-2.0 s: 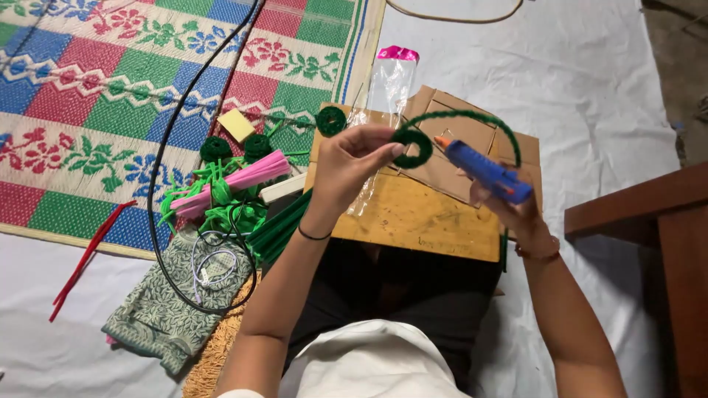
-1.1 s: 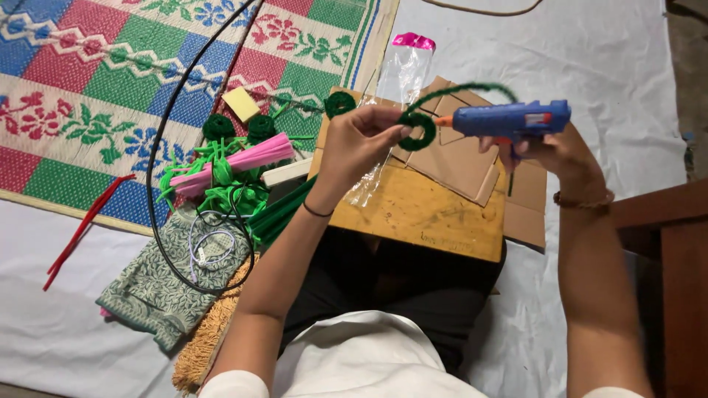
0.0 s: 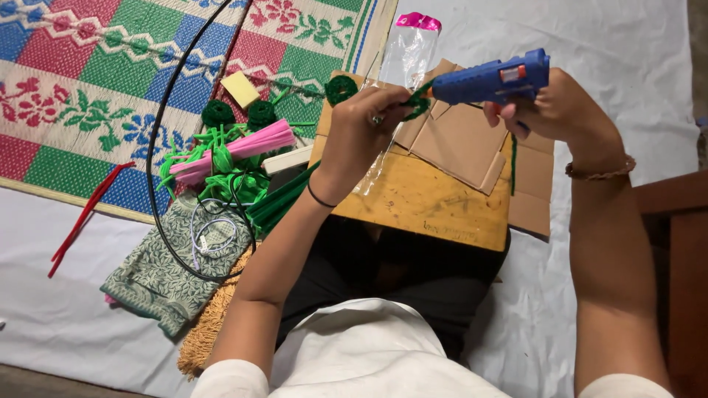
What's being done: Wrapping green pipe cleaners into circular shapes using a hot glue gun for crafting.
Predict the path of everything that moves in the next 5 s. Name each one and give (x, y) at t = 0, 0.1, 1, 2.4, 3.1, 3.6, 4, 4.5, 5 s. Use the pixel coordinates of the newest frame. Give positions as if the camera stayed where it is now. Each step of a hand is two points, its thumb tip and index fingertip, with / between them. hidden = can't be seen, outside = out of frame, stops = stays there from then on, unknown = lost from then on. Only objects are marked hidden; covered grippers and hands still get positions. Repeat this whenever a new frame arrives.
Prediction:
green pipe cleaner ring with a long tail: (416, 105) (416, 105) (419, 106) (414, 112) (412, 109) (409, 112) (421, 125) (428, 130) (436, 132)
blue hot glue gun: (492, 82) (493, 82) (503, 84) (497, 84) (500, 86) (463, 144) (430, 157) (447, 166) (447, 166)
left hand: (407, 112)/(412, 94) (408, 111)/(413, 93) (408, 112)/(415, 94) (408, 115)/(411, 98) (405, 113)/(409, 96) (403, 113)/(401, 97) (412, 126)/(412, 108) (416, 130)/(416, 109) (424, 137)/(424, 100)
right hand: (506, 114)/(500, 105) (506, 114)/(497, 106) (508, 114)/(504, 107) (528, 117)/(502, 110) (504, 115)/(510, 118) (474, 165)/(477, 153) (432, 179)/(441, 152) (501, 119)/(509, 118) (457, 96)/(454, 89)

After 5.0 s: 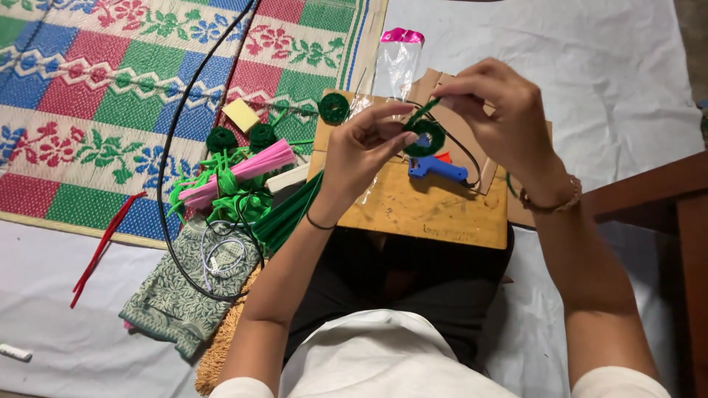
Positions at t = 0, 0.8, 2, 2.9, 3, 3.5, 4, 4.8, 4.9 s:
green pipe cleaner ring with a long tail: (425, 136) (425, 135) (429, 132) (434, 142) (433, 145) (429, 149) (431, 156) (436, 167) (435, 168)
left hand: (414, 142)/(410, 107) (413, 147)/(413, 116) (416, 142)/(405, 120) (420, 151)/(413, 139) (420, 152)/(412, 142) (414, 158)/(407, 148) (416, 160)/(407, 151) (421, 171)/(411, 161) (421, 172)/(411, 162)
right hand: (442, 101)/(437, 95) (453, 113)/(448, 108) (450, 130)/(449, 114) (455, 142)/(463, 123) (452, 146)/(461, 127) (450, 158)/(461, 138) (471, 156)/(503, 145) (496, 164)/(497, 157) (496, 165)/(496, 154)

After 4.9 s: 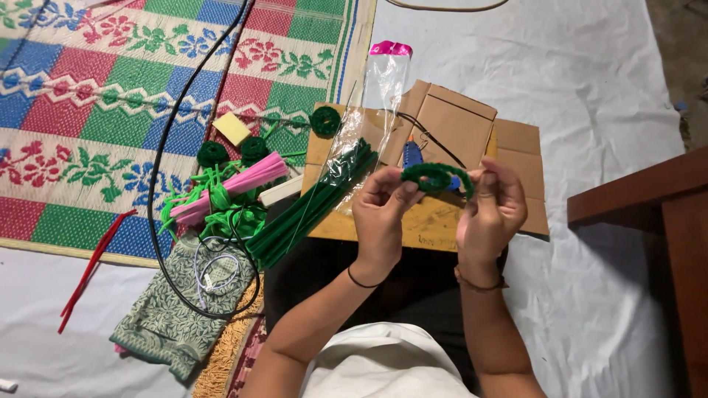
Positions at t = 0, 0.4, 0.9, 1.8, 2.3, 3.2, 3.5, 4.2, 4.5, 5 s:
green pipe cleaner ring with a long tail: (427, 178) (427, 177) (425, 178) (421, 158) (429, 167) (421, 161) (417, 158) (418, 158) (428, 164) (429, 178)
left hand: (413, 182)/(403, 172) (410, 181)/(400, 172) (412, 181)/(402, 173) (407, 164)/(398, 157) (418, 170)/(404, 157) (409, 166)/(397, 155) (403, 165)/(392, 154) (401, 170)/(393, 160) (411, 172)/(402, 152) (402, 175)/(397, 155)
right hand: (487, 174)/(486, 163) (487, 180)/(504, 168) (474, 182)/(475, 159) (446, 156)/(452, 132) (454, 126)/(452, 127) (454, 138)/(453, 136) (447, 143)/(449, 142) (432, 160)/(448, 147) (437, 161)/(451, 149) (443, 174)/(451, 163)

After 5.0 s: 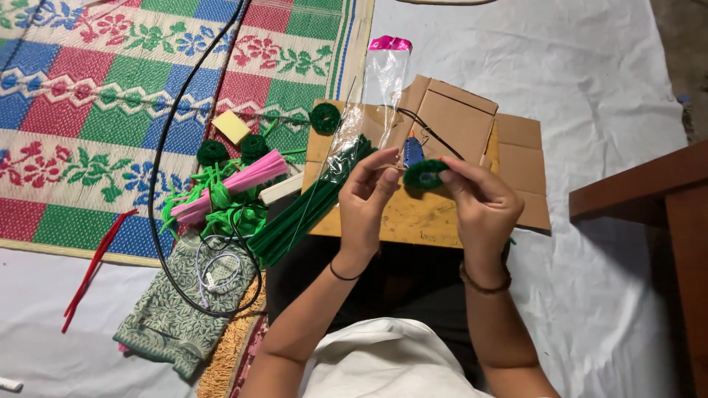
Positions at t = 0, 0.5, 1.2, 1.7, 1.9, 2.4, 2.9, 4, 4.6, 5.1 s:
green pipe cleaner ring with a long tail: (427, 175) (435, 178) (439, 183) (439, 184) (439, 184) (438, 186) (440, 185) (443, 156) (436, 161) (443, 161)
left hand: (400, 172)/(395, 152) (397, 178)/(383, 157) (382, 185)/(386, 187) (401, 193)/(399, 198) (402, 199)/(395, 195) (409, 203)/(404, 194) (381, 192)/(386, 204) (439, 171)/(434, 152) (423, 164)/(417, 119) (388, 149)/(381, 146)
right hand: (441, 171)/(448, 160) (449, 176)/(456, 166) (456, 180)/(464, 169) (457, 180)/(465, 171) (458, 180)/(466, 171) (458, 181)/(465, 170) (459, 181)/(467, 171) (460, 154)/(476, 144) (452, 162)/(469, 150) (462, 162)/(479, 152)

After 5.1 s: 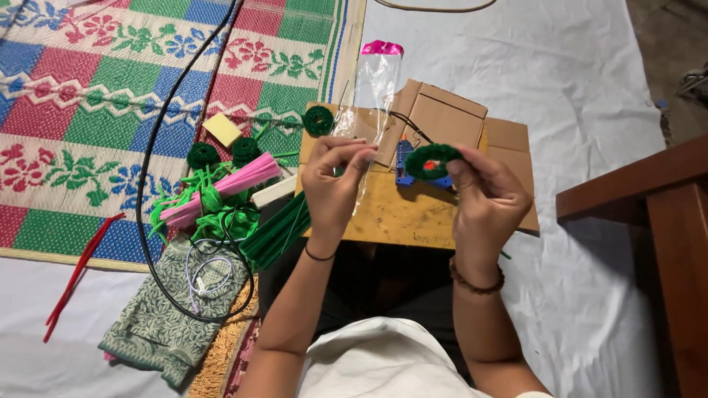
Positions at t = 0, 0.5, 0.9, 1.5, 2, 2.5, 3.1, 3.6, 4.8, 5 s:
green pipe cleaner ring with a long tail: (431, 161) (441, 160) (441, 159) (437, 162) (436, 160) (423, 167) (419, 174) (434, 167) (418, 170) (414, 173)
left hand: (378, 150)/(372, 148) (358, 152)/(366, 176) (389, 173)/(376, 143) (383, 173)/(386, 169) (428, 195)/(419, 166) (421, 176)/(394, 121) (370, 158)/(385, 155) (354, 200)/(360, 190) (409, 176)/(394, 134) (415, 186)/(408, 163)
right hand: (449, 163)/(466, 153) (460, 161)/(476, 148) (462, 161)/(475, 149) (459, 164)/(472, 152) (455, 158)/(468, 150) (442, 167)/(456, 155) (438, 173)/(451, 162) (451, 166)/(465, 157) (431, 172)/(444, 161) (428, 170)/(438, 159)

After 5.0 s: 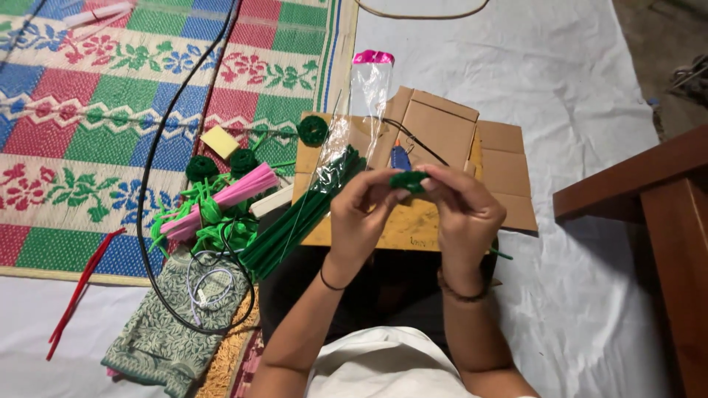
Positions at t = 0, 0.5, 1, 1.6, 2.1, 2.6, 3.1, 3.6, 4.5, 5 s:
green pipe cleaner ring with a long tail: (408, 181) (400, 189) (400, 195) (400, 203) (412, 181) (420, 181) (405, 185) (407, 181) (379, 160) (377, 164)
blue hot glue gun: (402, 163) (402, 163) (402, 163) (402, 163) (402, 163) (402, 163) (402, 163) (402, 163) (405, 178) (405, 188)
left hand: (409, 194)/(402, 172) (406, 207)/(378, 156) (392, 203)/(392, 194) (393, 204)/(391, 194) (408, 184)/(401, 176) (414, 191)/(403, 181) (404, 184)/(397, 158) (400, 181)/(395, 161) (376, 159)/(364, 139) (374, 161)/(352, 130)
right hand: (421, 178)/(430, 167) (409, 184)/(413, 180) (401, 192)/(386, 197) (395, 196)/(396, 187) (427, 172)/(425, 153) (434, 172)/(441, 160) (409, 181)/(412, 173) (415, 157)/(416, 151) (415, 201)/(418, 162) (419, 202)/(417, 183)

